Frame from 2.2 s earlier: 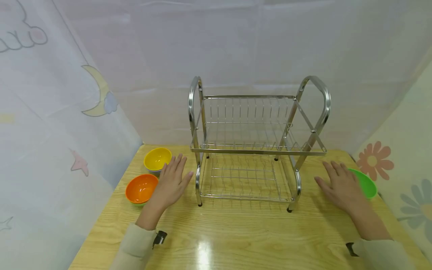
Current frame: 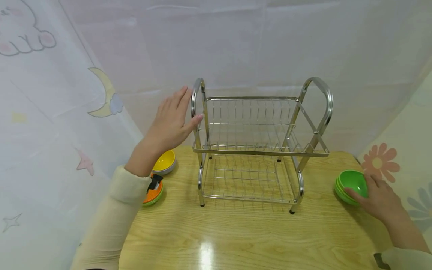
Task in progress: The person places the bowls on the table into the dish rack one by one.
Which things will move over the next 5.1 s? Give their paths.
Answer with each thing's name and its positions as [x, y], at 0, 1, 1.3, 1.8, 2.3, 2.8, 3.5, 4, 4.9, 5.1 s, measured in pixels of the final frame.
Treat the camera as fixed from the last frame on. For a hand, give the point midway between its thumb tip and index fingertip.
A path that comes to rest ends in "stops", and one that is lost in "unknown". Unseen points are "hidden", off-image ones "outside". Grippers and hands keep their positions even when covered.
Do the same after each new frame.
green plastic bowl: [353, 183] [353, 183] [352, 181] [352, 181] [352, 180] [351, 178] [343, 175] [337, 176] [329, 185] [324, 188]
left hand: [202, 102] [210, 85] stops
right hand: [363, 179] [363, 183] [362, 183] [363, 184] [363, 183] [358, 179] [348, 176] [344, 176] [334, 186] [330, 189]

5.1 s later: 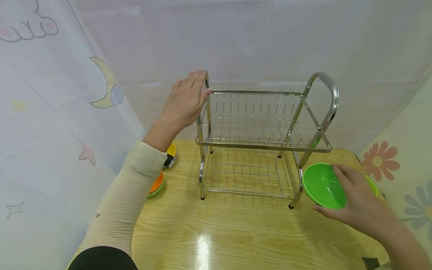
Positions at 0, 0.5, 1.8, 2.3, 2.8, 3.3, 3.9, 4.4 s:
green plastic bowl: [325, 186] [309, 188] [281, 189] [274, 190] [266, 191] [258, 191] [250, 193] [248, 195]
right hand: [330, 187] [315, 189] [285, 190] [277, 191] [270, 192] [262, 192] [255, 195] [252, 196]

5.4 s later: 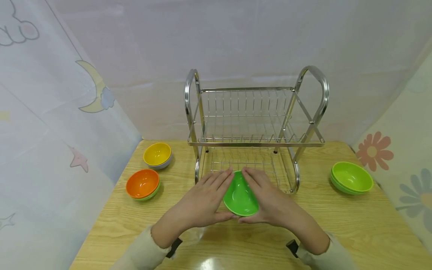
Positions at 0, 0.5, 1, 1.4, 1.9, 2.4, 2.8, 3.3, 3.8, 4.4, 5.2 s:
green plastic bowl: [241, 195] [237, 199] [235, 200] [234, 198] [235, 189] [241, 185] [243, 184] [245, 183] [243, 186] [247, 179] [239, 174]
left hand: [240, 196] [239, 199] [239, 198] [239, 198] [238, 188] [243, 186] [247, 187] [249, 185] [249, 188] [227, 175] [215, 149]
right hand: [245, 197] [239, 200] [237, 201] [235, 201] [241, 188] [248, 177] [250, 176] [251, 174] [248, 176] [252, 169] [241, 164]

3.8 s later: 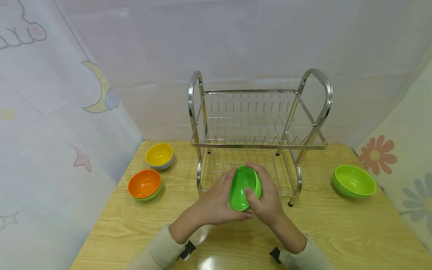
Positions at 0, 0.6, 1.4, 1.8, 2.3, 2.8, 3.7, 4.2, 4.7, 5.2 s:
green plastic bowl: [245, 187] [249, 181] [241, 176] [234, 175] [229, 174] [225, 175] [220, 174] stops
left hand: [251, 190] [229, 177] [218, 150] [212, 119] [206, 95] [208, 89] [208, 75] stops
right hand: [251, 178] [254, 171] [244, 166] [236, 165] [229, 164] [223, 164] [216, 165] stops

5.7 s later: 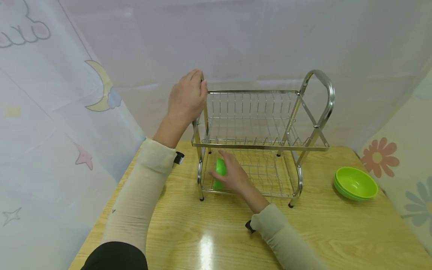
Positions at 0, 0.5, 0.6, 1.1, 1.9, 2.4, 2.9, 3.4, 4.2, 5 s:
right hand: [218, 161] [228, 157] [230, 158] [245, 162] [280, 170] [311, 172] [334, 168] [348, 164] [358, 164] [362, 171]

